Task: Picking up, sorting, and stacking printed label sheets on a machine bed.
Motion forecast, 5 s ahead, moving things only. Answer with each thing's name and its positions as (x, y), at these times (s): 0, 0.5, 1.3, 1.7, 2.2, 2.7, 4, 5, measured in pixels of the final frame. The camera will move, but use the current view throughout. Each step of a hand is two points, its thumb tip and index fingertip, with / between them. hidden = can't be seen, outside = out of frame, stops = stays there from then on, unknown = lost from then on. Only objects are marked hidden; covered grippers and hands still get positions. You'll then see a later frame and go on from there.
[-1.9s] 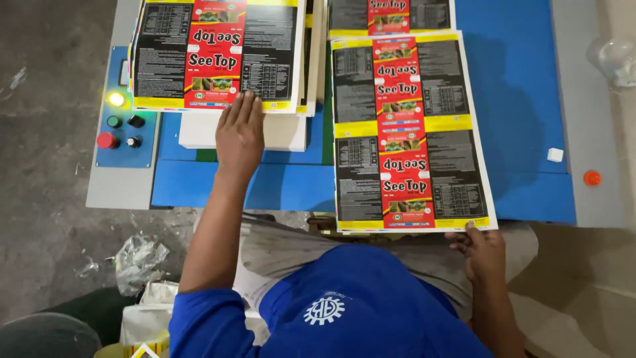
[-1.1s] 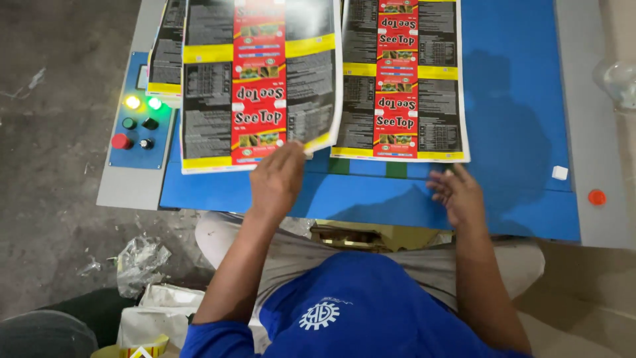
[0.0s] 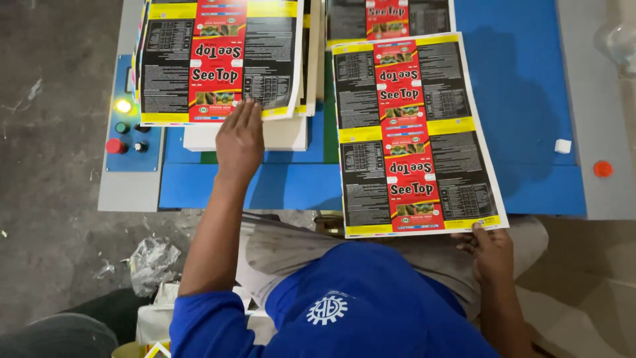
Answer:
SeeTop printed label sheet: (409, 132) (389, 97) (387, 28) (387, 28) hidden hidden hidden hidden
SeeTop printed label sheet: (220, 35) (244, 65) (324, 90) (403, 117) (392, 125) (391, 91) outside hidden
SeeTop printed label sheet: hidden (150, 59) (150, 59) (150, 59) (236, 69) (242, 68) (379, 91) (383, 42)
SeeTop printed label sheet: hidden hidden hidden hidden (151, 56) (151, 56) (151, 56) (232, 23)
left hand: (259, 120)/(256, 102) (292, 141)/(292, 134) (369, 176)/(371, 161) (270, 106)/(241, 76) (283, 134)/(284, 126) (290, 140)/(289, 132) (315, 115)/(304, 93) (286, 126)/(287, 107)
right hand: (476, 224)/(474, 217) (450, 174)/(445, 171) (424, 179)/(416, 177) (479, 215)/(476, 206) (458, 218)/(453, 214) (453, 174)/(449, 172) (441, 177)/(439, 173) (441, 135)/(435, 137)

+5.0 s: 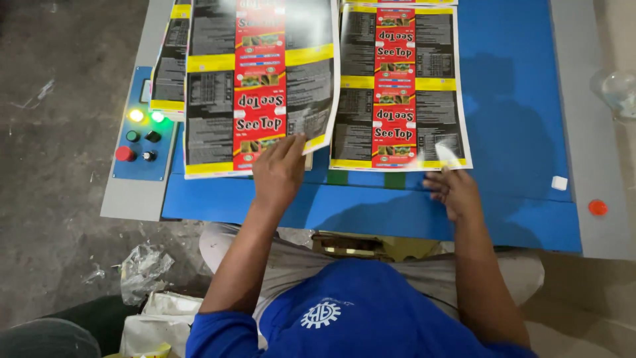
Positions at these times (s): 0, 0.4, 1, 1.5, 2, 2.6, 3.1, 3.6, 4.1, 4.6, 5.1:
SeeTop printed label sheet: (397, 85) (420, 45) (420, 45) hidden hidden hidden hidden hidden hidden hidden hidden
SeeTop printed label sheet: (260, 62) (336, 92) (412, 139) (399, 129) (414, 37) (414, 37) (414, 37) hidden hidden hidden hidden
SeeTop printed label sheet: (170, 50) (170, 50) (170, 50) (262, 68) (267, 64) (353, 100) (410, 139) (401, 117) (420, 48) stops
SeeTop printed label sheet: hidden hidden hidden (175, 57) (175, 57) (175, 57) (239, 49) (267, 58) (282, 62) (343, 104) (410, 138)
SeeTop printed label sheet: hidden hidden hidden hidden hidden hidden hidden (179, 47) (179, 47) (179, 47) (237, 40)
left hand: (298, 151)/(301, 134) (384, 203)/(386, 177) (295, 138)/(273, 106) (301, 151)/(300, 138) (310, 159)/(311, 143) (352, 164)/(348, 149) (282, 133)/(272, 112) (303, 138)/(303, 131) (327, 163)/(326, 150) (356, 170)/(356, 153) (286, 124)/(278, 105)
right hand: (445, 167)/(439, 167) (394, 202)/(388, 189) (465, 239)/(463, 236) (451, 229)/(450, 227) (450, 189)/(453, 179) (431, 197)/(424, 196) (470, 241)/(465, 236) (446, 215)/(443, 215) (444, 193)/(445, 181) (427, 196)/(420, 196) (473, 234)/(468, 229)

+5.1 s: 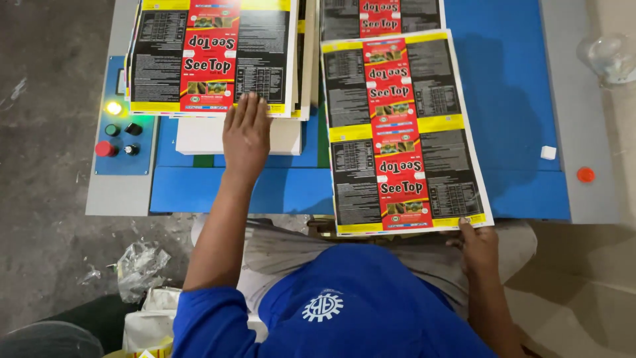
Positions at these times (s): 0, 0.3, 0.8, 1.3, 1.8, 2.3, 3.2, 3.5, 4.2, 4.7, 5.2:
SeeTop printed label sheet: (397, 129) (389, 127) (383, 72) (404, 23) (404, 23) (404, 23) hidden hidden hidden hidden hidden
SeeTop printed label sheet: (212, 35) (220, 35) (225, 44) (279, 88) (355, 111) (396, 134) (393, 32) (393, 32) (393, 32) hidden hidden
SeeTop printed label sheet: hidden hidden (131, 42) (131, 42) (131, 42) (204, 34) outside (274, 55) (408, 104) (385, 74) (377, 14)
SeeTop printed label sheet: hidden hidden hidden hidden hidden hidden hidden outside (214, 22) (210, 24) (223, 26)
left hand: (271, 118)/(262, 99) (263, 115)/(264, 111) (282, 130)/(280, 124) (369, 182)/(371, 169) (281, 111)/(280, 102) (262, 110)/(251, 91) (252, 98)/(252, 93) (350, 172)/(354, 159) (265, 113)/(248, 92) (255, 109)/(247, 91) (265, 125)/(265, 120)
right hand: (462, 219)/(458, 214) (450, 218)/(443, 217) (442, 147)/(435, 146) (383, 186)/(374, 172) (446, 194)/(439, 192) (467, 221)/(463, 217) (438, 165)/(443, 152) (383, 176)/(377, 163) (463, 214)/(459, 209) (439, 181)/(435, 181) (434, 170)/(439, 158)

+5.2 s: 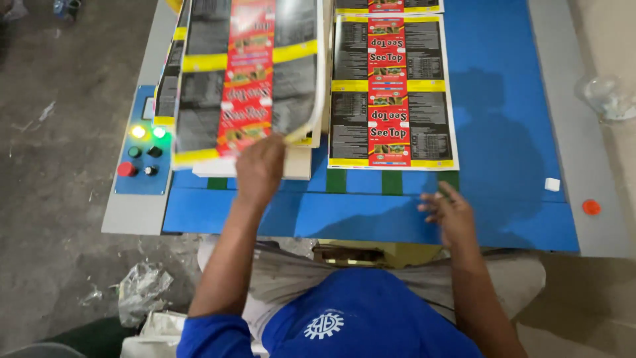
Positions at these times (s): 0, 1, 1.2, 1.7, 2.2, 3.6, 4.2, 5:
SeeTop printed label sheet: (248, 60) (416, 149) (413, 149) (399, 97) (427, 63) hidden hidden hidden
SeeTop printed label sheet: (169, 70) (239, 69) (232, 74) (269, 75) (321, 106) (406, 88) (401, 62) outside
SeeTop printed label sheet: hidden hidden hidden (210, 63) (210, 63) (210, 63) (210, 63) (270, 62)
left hand: (280, 147)/(280, 143) (278, 136)/(270, 116) (259, 119)/(262, 111) (308, 164)/(309, 157) (393, 226)/(391, 199) (302, 193)/(295, 168) (304, 145)/(279, 100) (304, 158)/(310, 140)
right hand: (442, 194)/(448, 183) (473, 244)/(475, 234) (467, 244)/(466, 238) (446, 177)/(440, 180) (396, 195)/(390, 188) (465, 199)/(461, 200) (452, 137)/(450, 133) (377, 190)/(372, 178)

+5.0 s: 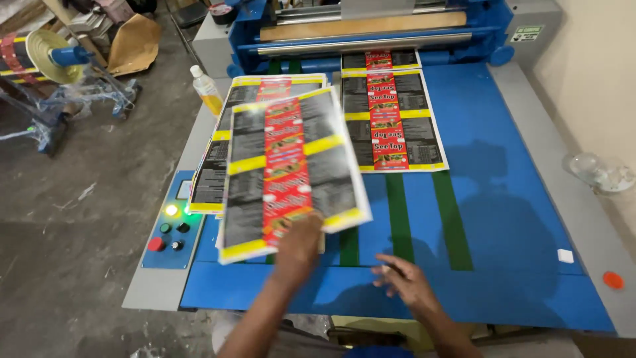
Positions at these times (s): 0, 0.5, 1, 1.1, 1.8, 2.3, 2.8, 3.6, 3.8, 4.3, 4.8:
SeeTop printed label sheet: (286, 157) (400, 191) (394, 185) (394, 173) (395, 112) (395, 112) (395, 112) (395, 112) hidden hidden hidden
SeeTop printed label sheet: (224, 134) (224, 134) (267, 147) (267, 148) (329, 174) (404, 203) (397, 199) (378, 87) stops
SeeTop printed label sheet: hidden hidden hidden hidden (259, 129) (259, 129) (274, 142) (325, 171) (344, 176) (406, 208) (393, 194)
SeeTop printed label sheet: hidden hidden hidden hidden hidden hidden hidden (253, 130) (253, 130) (268, 132) (275, 149)
left hand: (313, 236)/(318, 219) (316, 220)/(309, 197) (296, 224)/(297, 212) (297, 226)/(298, 214) (386, 269)/(388, 247) (308, 224)/(287, 197) (291, 218)/(291, 211) (377, 272)/(378, 259) (393, 276)/(387, 253) (306, 225)/(291, 204) (304, 228)/(304, 222)
right hand: (385, 267)/(378, 255) (461, 280)/(458, 278) (440, 251)/(438, 247) (435, 231)/(434, 227) (394, 261)/(385, 254) (482, 301)/(478, 301) (458, 280)/(454, 279) (393, 277)/(386, 260) (416, 267)/(409, 263) (488, 314)/(480, 311) (462, 279)/(458, 275)

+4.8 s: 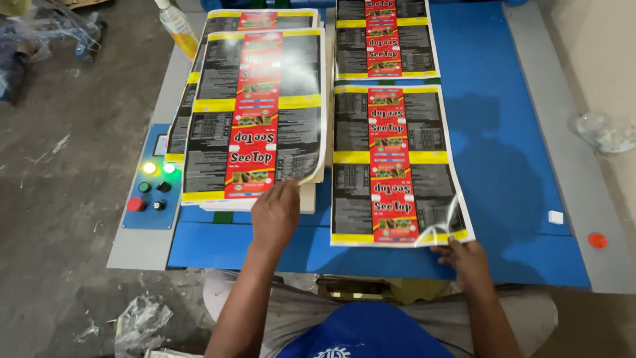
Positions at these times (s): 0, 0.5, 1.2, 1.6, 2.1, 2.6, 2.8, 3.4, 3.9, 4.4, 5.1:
SeeTop printed label sheet: (392, 158) (392, 56) (392, 56) (392, 56) (392, 56) (392, 56) hidden hidden hidden hidden hidden
SeeTop printed label sheet: (257, 104) (267, 117) (367, 161) (408, 187) (394, 147) (401, 99) (401, 99) (401, 99) (401, 99) (401, 99) hidden
SeeTop printed label sheet: hidden (198, 78) (198, 78) (250, 88) (264, 109) (290, 131) (325, 144) (407, 178) (395, 165) (392, 119) (392, 119)
SeeTop printed label sheet: hidden hidden hidden hidden hidden (222, 80) (222, 80) (222, 80) (267, 108) (271, 120) (374, 158)
left hand: (294, 190)/(293, 184) (312, 204)/(313, 196) (296, 178)/(293, 167) (275, 184)/(271, 168) (298, 194)/(296, 184) (344, 225)/(345, 213) (381, 246)/(385, 230) (299, 185)/(276, 155) (297, 194)/(297, 184) (322, 210)/(321, 196) (312, 180)/(303, 162)
right hand: (450, 238)/(446, 234) (437, 215)/(437, 207) (450, 248)/(446, 243) (481, 279)/(477, 271) (452, 220)/(449, 216) (416, 225)/(414, 214) (395, 234)/(386, 226) (473, 271)/(474, 263) (448, 244)/(448, 244) (442, 217)/(446, 208) (452, 248)/(449, 247)

